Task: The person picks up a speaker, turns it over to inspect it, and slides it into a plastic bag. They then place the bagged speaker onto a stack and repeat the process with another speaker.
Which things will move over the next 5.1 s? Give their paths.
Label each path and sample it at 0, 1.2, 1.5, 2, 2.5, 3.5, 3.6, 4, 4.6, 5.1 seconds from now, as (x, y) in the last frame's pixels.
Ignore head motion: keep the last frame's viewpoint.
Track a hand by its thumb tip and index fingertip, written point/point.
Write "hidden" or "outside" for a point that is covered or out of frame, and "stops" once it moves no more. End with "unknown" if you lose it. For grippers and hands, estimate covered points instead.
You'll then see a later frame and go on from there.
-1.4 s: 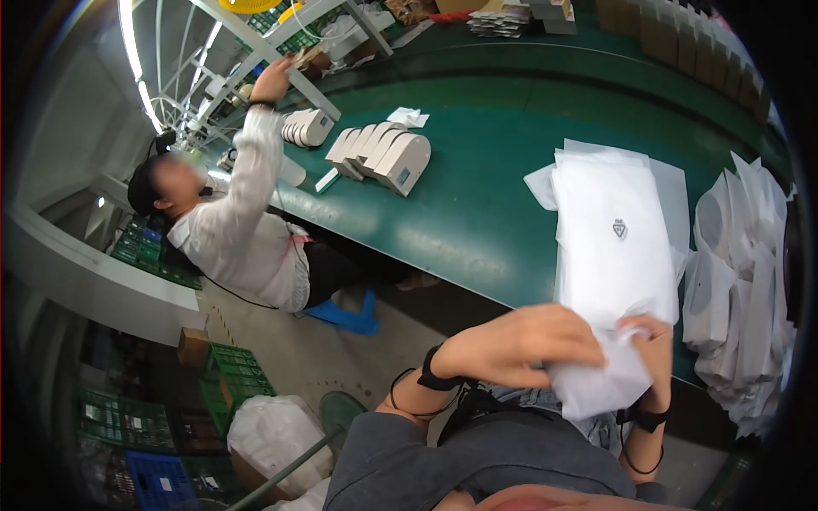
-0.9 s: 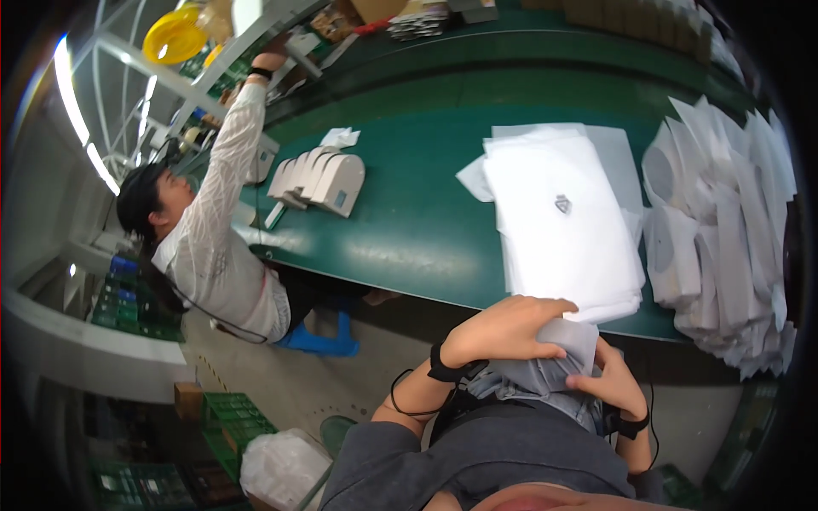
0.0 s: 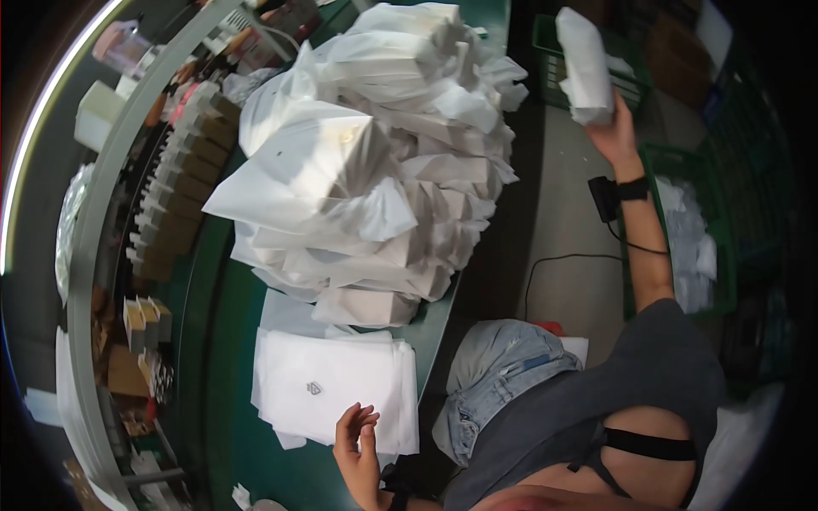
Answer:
speaker in white plastic bag: (585, 66) (412, 124) (420, 133) (420, 132) (427, 122) (405, 136) (415, 142) (406, 148) (399, 152) (399, 143)
pile of bagged speakers: (377, 166) (377, 166) (377, 166) (366, 169) (375, 166) (367, 143) (373, 142) (376, 141) (367, 145) (379, 148)
left hand: (365, 424)/(357, 405) (401, 409)/(381, 387) (423, 349)/(339, 347) (438, 276)/(361, 270) (430, 262)/(353, 253) (414, 258)/(334, 250) (422, 261)/(341, 258) (430, 260)/(347, 259) (428, 255)/(347, 260) (423, 248)/(335, 251)
right hand: (612, 89)/(591, 78) (428, 160)/(448, 92) (492, 145)/(526, 87) (462, 148)/(486, 100) (461, 131)/(475, 100) (443, 141)/(477, 93) (448, 150)/(485, 97) (512, 106)/(540, 72) (474, 83)/(483, 62) (464, 81)/(475, 55)

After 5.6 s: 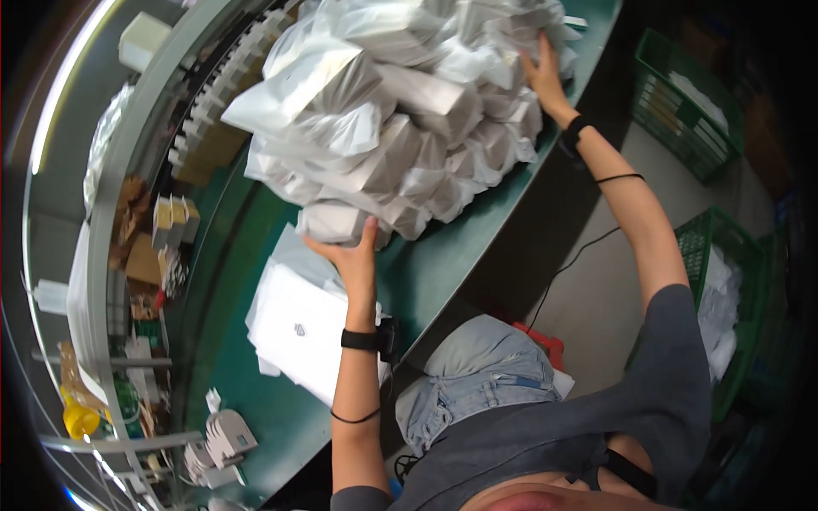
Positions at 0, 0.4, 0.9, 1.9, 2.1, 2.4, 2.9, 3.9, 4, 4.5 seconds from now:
speaker in white plastic bag: (428, 100) (429, 93) hidden hidden hidden hidden hidden hidden hidden (416, 86)
beige speaker with black disc: (233, 434) (233, 434) (233, 434) (259, 401) (298, 370) (327, 350) (324, 368) (357, 197) (487, 137) (519, 114)
left hand: (377, 218)/(307, 232) (404, 219)/(324, 215) (359, 296)/(313, 258) (249, 417)/(221, 419) (282, 399)/(247, 393) (314, 376)/(272, 363) (266, 410)/(270, 371) (334, 369)/(324, 362) (361, 374)/(344, 371) (361, 362)/(353, 362)
right hand: (522, 53)/(542, 32) (533, 45)/(548, 26) (577, 67)/(583, 50) (320, 406)/(313, 356) (314, 399)/(313, 357) (354, 366)/(332, 337) (344, 394)/(327, 342) (419, 217)/(370, 244) (514, 204)/(462, 169) (584, 203)/(523, 138)

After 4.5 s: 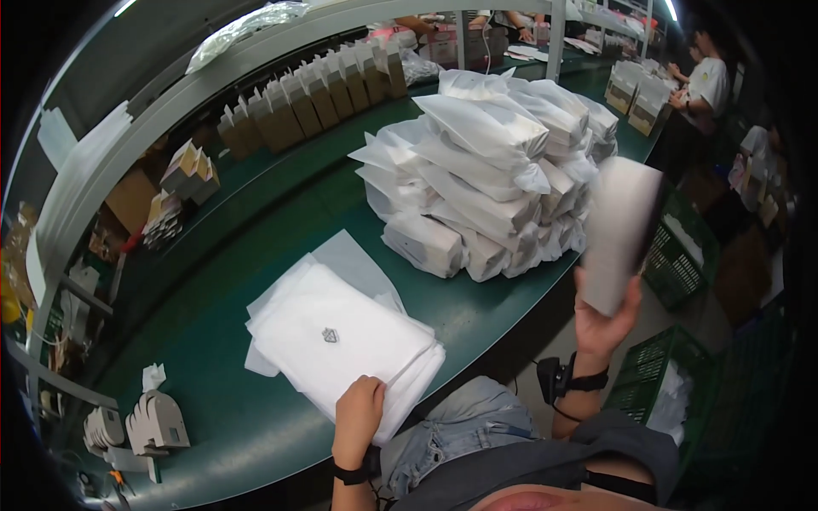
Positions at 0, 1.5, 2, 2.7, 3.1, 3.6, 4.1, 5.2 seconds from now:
beige speaker with black disc: (620, 234) (386, 339) (480, 307) (400, 363) (361, 368) (329, 414) (366, 443) (410, 430)
translucent white plastic bag: (345, 345) (326, 345) (369, 362) (363, 358) (355, 364) (298, 397) (345, 435) (407, 429)
left hand: (385, 391)/(376, 390) (351, 370)/(353, 361) (331, 365)/(338, 355) (390, 363)/(392, 352) (412, 359)/(413, 349) (200, 363)/(213, 362) (247, 405)/(238, 374) (387, 463)/(406, 429)
right hand: (638, 290)/(612, 247) (421, 356)/(398, 342) (528, 326)/(498, 296) (429, 372)/(425, 343) (402, 365)/(393, 357) (317, 417)/(324, 401) (332, 433)/(319, 433) (396, 384)/(385, 383)

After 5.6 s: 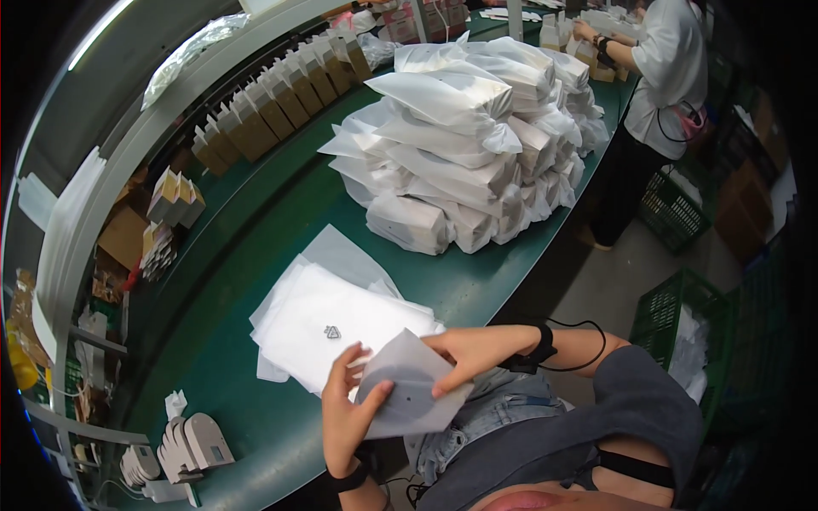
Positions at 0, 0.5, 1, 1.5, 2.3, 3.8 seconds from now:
beige speaker with black disc: (409, 386) (402, 244) (395, 249) (378, 253) stops
translucent white plastic bag: (409, 386) (399, 245) (392, 249) (376, 254) stops
left hand: (382, 383)/(360, 351) (339, 391)/(326, 371) (304, 416)/(304, 402) (314, 474)/(327, 462) (280, 458)/(288, 447) (290, 459)/(301, 447)
right hand: (435, 386)/(415, 366) (418, 265)/(413, 228) (428, 250)/(428, 219) (469, 269)/(468, 257) (473, 269)/(471, 264) unknown

